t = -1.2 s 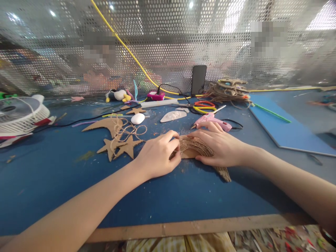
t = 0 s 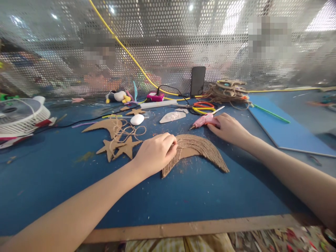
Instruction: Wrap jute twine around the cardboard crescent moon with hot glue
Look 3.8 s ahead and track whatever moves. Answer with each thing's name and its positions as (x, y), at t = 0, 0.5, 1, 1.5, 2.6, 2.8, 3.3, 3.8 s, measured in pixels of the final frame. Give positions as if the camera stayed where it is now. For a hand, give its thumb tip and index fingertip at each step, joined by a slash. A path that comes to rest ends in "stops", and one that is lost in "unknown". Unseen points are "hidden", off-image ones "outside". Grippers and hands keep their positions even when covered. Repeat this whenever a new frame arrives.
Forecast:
pink hot glue gun: (208, 121) (203, 117) (197, 127) (196, 127) (198, 126) (198, 127) (200, 130) (208, 117)
left hand: (174, 145)/(174, 147) (174, 145)/(175, 146) (174, 145)/(175, 146) (174, 145)/(174, 146) (174, 145)/(173, 146) (174, 145)/(174, 146) (181, 159)/(176, 148) (174, 157)/(179, 148)
right hand: (209, 125)/(215, 128) (205, 126)/(208, 122) (202, 133)/(203, 129) (203, 132)/(201, 128) (207, 126)/(202, 123) (207, 127)/(201, 122) (209, 130)/(200, 121) (211, 124)/(212, 114)

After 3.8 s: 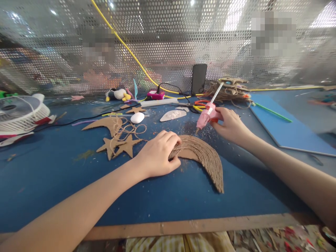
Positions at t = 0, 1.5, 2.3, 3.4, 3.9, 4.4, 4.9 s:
left hand: (175, 156)/(180, 146) (178, 151)/(180, 151) (179, 153)/(176, 154) (180, 155)/(175, 156) (180, 155)/(173, 158) stops
right hand: (212, 122)/(212, 112) (199, 148)/(187, 147) (196, 154)/(187, 150) (198, 137)/(202, 139) (213, 106)/(204, 104) (198, 92)/(202, 89) (198, 95)/(202, 92)

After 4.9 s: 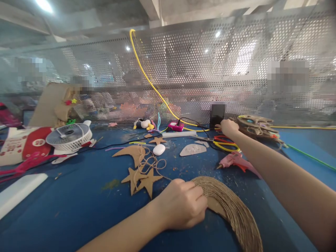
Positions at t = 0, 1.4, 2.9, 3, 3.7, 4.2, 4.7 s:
left hand: (206, 208)/(197, 208) (205, 208)/(197, 208) (207, 213)/(203, 184) (207, 214)/(202, 185) stops
right hand: (218, 128)/(222, 125) (217, 128)/(220, 124) (222, 135)/(223, 130) (222, 134)/(223, 129) (220, 128)/(221, 123) (225, 119)/(226, 111) (225, 120)/(223, 113)

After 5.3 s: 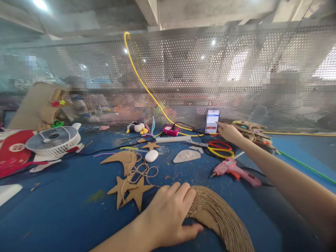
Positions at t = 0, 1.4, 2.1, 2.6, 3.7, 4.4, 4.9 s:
twine-covered cardboard crescent moon: (214, 209) (212, 208) (215, 207) (215, 204) (213, 196) stops
pink hot glue gun: (233, 169) (233, 169) (231, 163) (235, 158) (221, 167) (219, 166) (217, 166)
left hand: (201, 231)/(195, 198) (190, 216)/(186, 211) (191, 220)/(186, 201) (190, 215)/(186, 198) (191, 205)/(188, 191) (186, 195)/(186, 195) (183, 194)/(187, 191)
right hand: (217, 127)/(216, 123) (234, 178)/(251, 185) (233, 168)/(238, 167) (235, 164)/(241, 170) (222, 178)/(230, 180) (222, 177)/(222, 171) (221, 177)/(220, 171)

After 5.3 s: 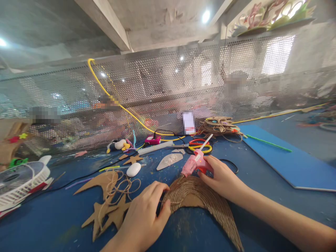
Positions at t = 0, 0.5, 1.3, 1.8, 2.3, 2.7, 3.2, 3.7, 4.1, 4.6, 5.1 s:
twine-covered cardboard crescent moon: (197, 192) (196, 193) (197, 194) (197, 195) (197, 195) (197, 195) (197, 195) (197, 194) (198, 195) (200, 193) (202, 197)
pink hot glue gun: (195, 162) (196, 162) (195, 165) (194, 171) (193, 172) (193, 172) (193, 171) (193, 171) (193, 176) (203, 153) (206, 165)
left hand: (167, 200)/(170, 195) (170, 205)/(171, 195) (170, 202)/(177, 203) (171, 203)/(178, 200) (171, 203)/(179, 200) (171, 203)/(178, 200) (172, 203)/(178, 200) (171, 202)/(178, 202) (170, 205)/(176, 205) (176, 209)/(177, 192) (176, 209)/(178, 193)
right hand: (201, 172)/(200, 167) (201, 170)/(202, 167) (202, 174)/(203, 173) (202, 178)/(200, 173) (203, 177)/(197, 168) (204, 176)/(197, 169) (205, 174)/(199, 169) (206, 171)/(199, 169) (204, 172)/(194, 167) (210, 160)/(208, 146) (206, 167)/(202, 162)

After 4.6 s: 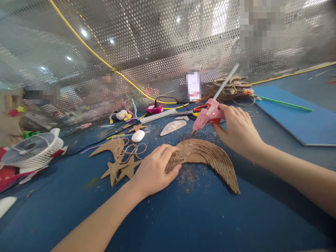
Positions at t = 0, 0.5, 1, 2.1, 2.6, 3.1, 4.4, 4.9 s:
twine-covered cardboard crescent moon: (202, 152) (204, 155) (204, 158) (204, 158) (204, 157) (204, 155) (188, 147) (192, 127)
pink hot glue gun: (208, 115) (210, 127) (214, 126) (214, 126) (214, 126) (214, 126) (214, 126) hidden
left hand: (178, 165)/(180, 152) (179, 164)/(181, 153) (179, 166)/(185, 163) (181, 169)/(185, 166) (181, 170)/(185, 167) (183, 175)/(186, 170) (163, 162)/(163, 145) (170, 146)/(174, 137)
right hand: (215, 123)/(214, 108) (210, 129)/(206, 125) (202, 157)/(189, 157) (201, 161)/(189, 162) (201, 161)/(186, 161) (200, 148)/(193, 139) (196, 158)/(204, 145) (200, 144)/(206, 117)

